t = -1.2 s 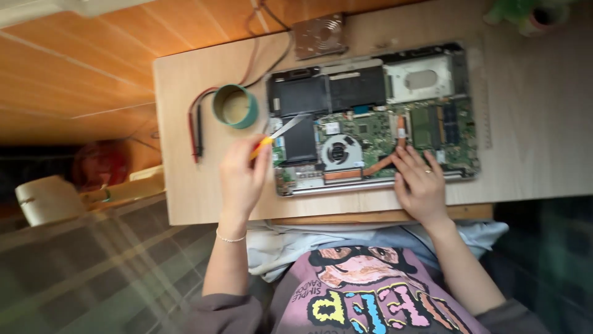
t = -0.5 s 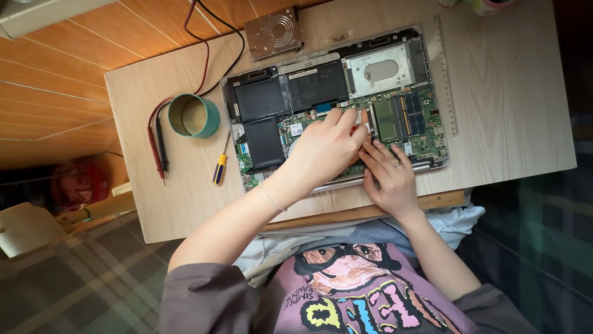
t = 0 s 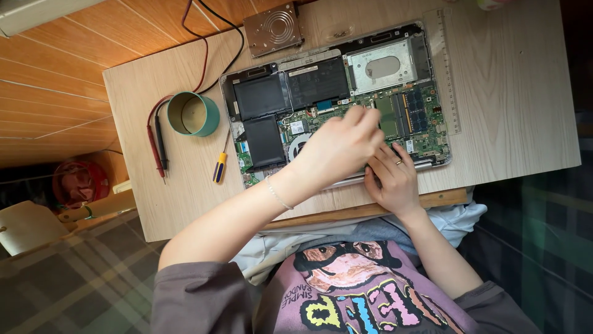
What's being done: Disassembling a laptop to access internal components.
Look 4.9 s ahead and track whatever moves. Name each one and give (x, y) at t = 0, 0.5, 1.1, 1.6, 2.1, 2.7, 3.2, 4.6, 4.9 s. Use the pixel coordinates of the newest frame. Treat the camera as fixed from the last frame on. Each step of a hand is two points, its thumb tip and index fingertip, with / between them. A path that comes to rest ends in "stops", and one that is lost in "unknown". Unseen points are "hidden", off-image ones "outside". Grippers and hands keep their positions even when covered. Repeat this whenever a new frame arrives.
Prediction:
left hand: (364, 148)/(364, 138) (422, 135)/(417, 136) (411, 129)/(408, 131) (408, 130)/(404, 132) (407, 123)/(404, 126) (415, 137)/(409, 134) (413, 134)/(409, 128) (393, 132)/(391, 125) (383, 130)/(377, 130)
right hand: (369, 168)/(366, 155) (365, 176)/(368, 158) (366, 173)/(368, 160) (367, 172)/(371, 166) (367, 172)/(369, 165) (366, 173)/(369, 163) (368, 172)/(369, 166) (366, 168)/(369, 161) (363, 164)/(363, 156)

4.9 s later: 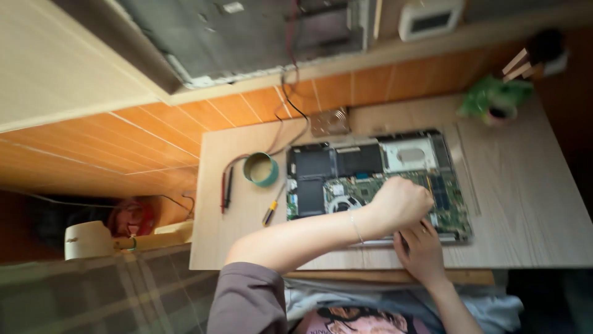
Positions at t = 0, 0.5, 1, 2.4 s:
left hand: (416, 207)/(411, 206) (419, 201)/(416, 200) (413, 202)/(411, 202) (304, 228)/(303, 221)
right hand: (395, 235)/(397, 228) (397, 235)/(397, 226) (397, 233)/(398, 227) (411, 212)/(411, 204)

